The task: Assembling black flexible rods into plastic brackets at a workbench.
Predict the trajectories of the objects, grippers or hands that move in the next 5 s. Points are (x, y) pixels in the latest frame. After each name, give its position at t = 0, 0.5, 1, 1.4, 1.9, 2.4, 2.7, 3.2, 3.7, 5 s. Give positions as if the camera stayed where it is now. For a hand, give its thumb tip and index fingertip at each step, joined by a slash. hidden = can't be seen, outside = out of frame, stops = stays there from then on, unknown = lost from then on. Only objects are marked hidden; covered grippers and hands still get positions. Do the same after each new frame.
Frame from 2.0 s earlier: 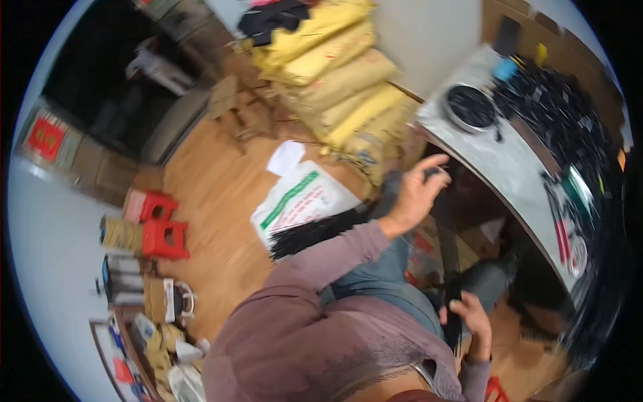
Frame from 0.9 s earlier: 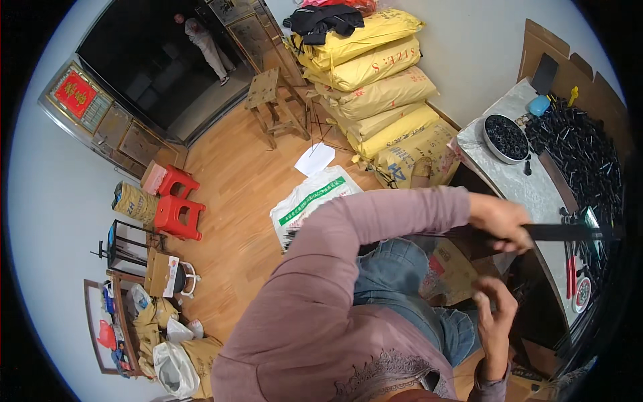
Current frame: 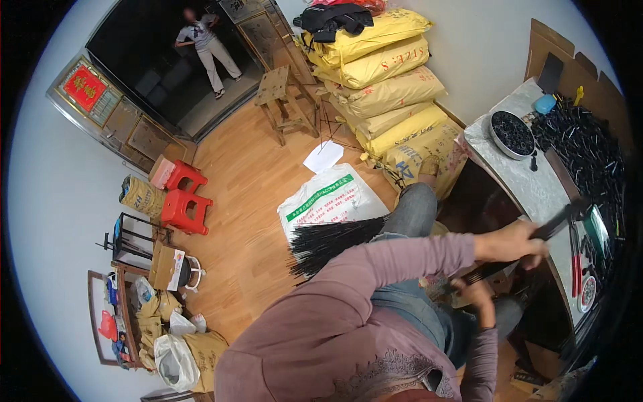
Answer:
bundle of black umbrella ribs strung on wire: (522, 244) (482, 261) (506, 279) (506, 301) (478, 301) (483, 302) (485, 299) stops
left hand: (547, 249)/(541, 254) (507, 257)/(501, 266) (516, 285)/(512, 291) (528, 263)/(520, 289) (522, 272)/(520, 277) (524, 273)/(525, 278) (523, 272)/(526, 277) (519, 276)/(525, 277) (518, 272)/(519, 267) (516, 260)/(521, 263)
right hand: (452, 285)/(455, 277) (424, 316)/(420, 307) (469, 303)/(467, 292) (582, 299)/(564, 242) (533, 287)/(532, 288) (536, 287)/(538, 281) (536, 286)/(537, 280) (530, 283)/(529, 279) (526, 275)/(526, 275) (532, 279)/(530, 268)

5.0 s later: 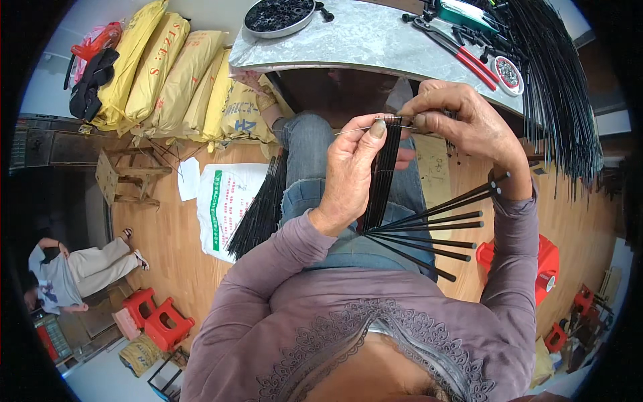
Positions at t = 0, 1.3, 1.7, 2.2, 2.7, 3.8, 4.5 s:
bundle of black umbrella ribs strung on wire: (379, 191) (376, 191) (375, 189) (379, 190) (386, 175) (404, 158) (395, 170)
left hand: (378, 125)/(392, 119) (388, 132)/(394, 123) (383, 129)/(390, 121) (382, 134)/(393, 134) outside outside (378, 85)/(367, 82)
right hand: (420, 126)/(408, 115) (399, 142)/(405, 126) (413, 127)/(413, 129) (368, 162)/(355, 162) (382, 136)/(362, 136) (403, 127)/(383, 129) (401, 129)/(383, 123)

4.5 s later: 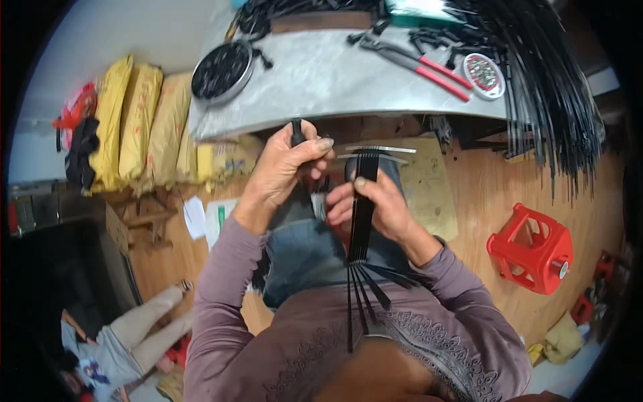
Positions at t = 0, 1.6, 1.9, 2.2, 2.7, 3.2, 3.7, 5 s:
bundle of black umbrella ribs strung on wire: (361, 221) (342, 240) (340, 239) (341, 239) (341, 239) (339, 236) (338, 239) (330, 245)
black plastic tubular runner: (297, 133) (285, 164) (280, 166) (272, 174) (285, 177) (285, 179) (286, 186) (292, 173)
small black plastic insert: hidden (307, 190) (302, 191) (314, 162) (314, 160) (312, 157) (310, 159) (311, 169)
left hand: (325, 142)/(316, 138) (310, 158)/(314, 153) (307, 159)/(312, 152) (303, 168)/(304, 165) (310, 174)/(308, 164) (314, 179)/(314, 166) (313, 182)/(315, 170) (269, 131)/(317, 154)
right hand: (361, 179)/(345, 171) (327, 204)/(326, 200) (324, 204)/(324, 186) (327, 203)/(323, 186) (326, 202)/(322, 187) (323, 204)/(321, 202) (322, 205)/(316, 204) (313, 201)/(314, 191)

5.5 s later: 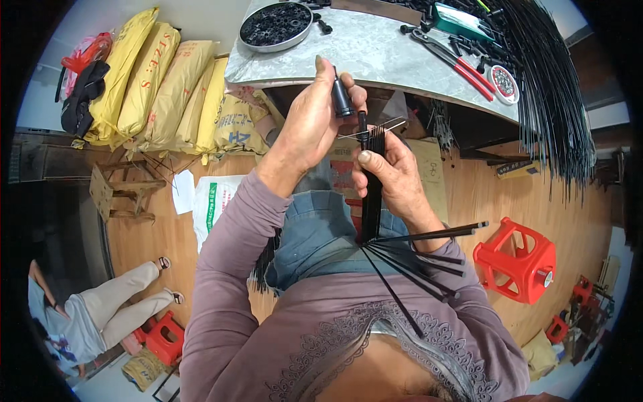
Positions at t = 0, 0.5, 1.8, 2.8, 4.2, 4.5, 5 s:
bundle of black umbrella ribs strung on wire: (372, 199) (375, 199) (377, 202) (380, 205) (384, 209) (385, 212) (401, 189)
black plastic tubular runner: (341, 96) (353, 99) (363, 110) (364, 112) (378, 118) (376, 120) (396, 103)
left hand: (318, 61)/(352, 84) (330, 67)/(361, 89) (357, 97)/(373, 94) (368, 145)/(369, 121) (379, 154)/(381, 127) (378, 155)/(385, 126) (414, 243)/(426, 197)
right hand: (361, 153)/(358, 145) (362, 153)/(359, 148) (368, 150)/(362, 147) (369, 157)/(368, 165) (378, 165)/(365, 165) (387, 162)/(367, 146) (393, 144)/(387, 134)

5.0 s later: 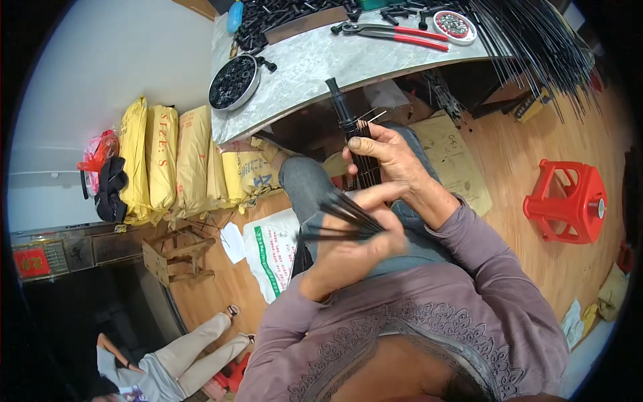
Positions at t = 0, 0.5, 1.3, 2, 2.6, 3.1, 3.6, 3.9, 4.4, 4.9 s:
bundle of black umbrella ribs strung on wire: (369, 181) (345, 190) (354, 195) (355, 198) (353, 201) (351, 200) (347, 200) stops
black plastic tubular runner: (341, 106) (316, 108) (313, 118) (319, 121) (315, 125) (315, 124) (306, 126) (312, 126) (304, 128) (304, 126)
left hand: (386, 229)/(387, 181) (333, 130)/(325, 115) (328, 145)/(316, 128) (328, 150)/(321, 134) (321, 156)/(315, 136) (319, 153)/(314, 136) (320, 154)/(313, 134) (317, 155)/(315, 133) (326, 151)/(320, 135) (317, 151)/(309, 133)
right hand: (353, 143)/(348, 136) (331, 146)/(329, 120) (338, 158)/(358, 167) (342, 160)/(349, 169) (336, 159)/(353, 170) (337, 159)/(340, 170) (331, 163)/(339, 168) (332, 161)/(338, 170) (329, 167)/(349, 172) (325, 166)/(352, 172)

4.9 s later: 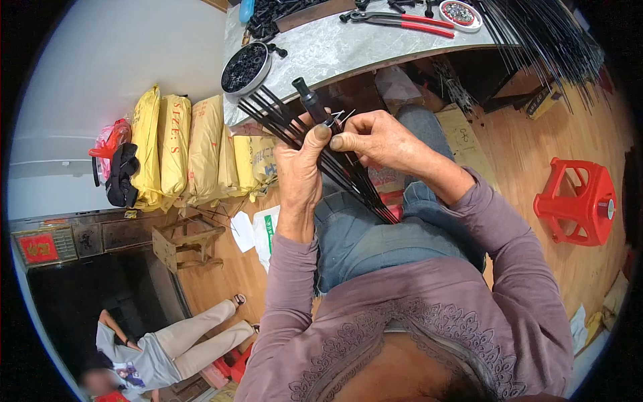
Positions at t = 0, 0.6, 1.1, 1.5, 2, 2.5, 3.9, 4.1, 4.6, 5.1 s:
bundle of black umbrella ribs strung on wire: (350, 174) (350, 174) (350, 176) (351, 177) (346, 177) (333, 175) (333, 168) (334, 167) stops
black plastic tubular runner: (311, 104) (311, 104) (311, 109) (314, 106) (299, 108) (279, 115) (287, 106) (288, 106) (290, 107) (294, 106)
left hand: (323, 126)/(317, 111) (323, 125)/(316, 112) (326, 132)/(315, 117) (318, 129)/(319, 119) (309, 126)/(311, 116) (287, 125)/(291, 125) (286, 120)/(291, 112) (291, 121)/(294, 111) (296, 125)/(298, 116) (302, 124)/(299, 114)
right hand: (332, 143)/(359, 151) (333, 142)/(352, 148) (335, 146)/(357, 151) (334, 141)/(351, 150) (326, 142)/(344, 151) (307, 142)/(320, 150) (312, 135)/(327, 140) (313, 135)/(329, 141) (316, 140)/(331, 145) (320, 140)/(336, 146)

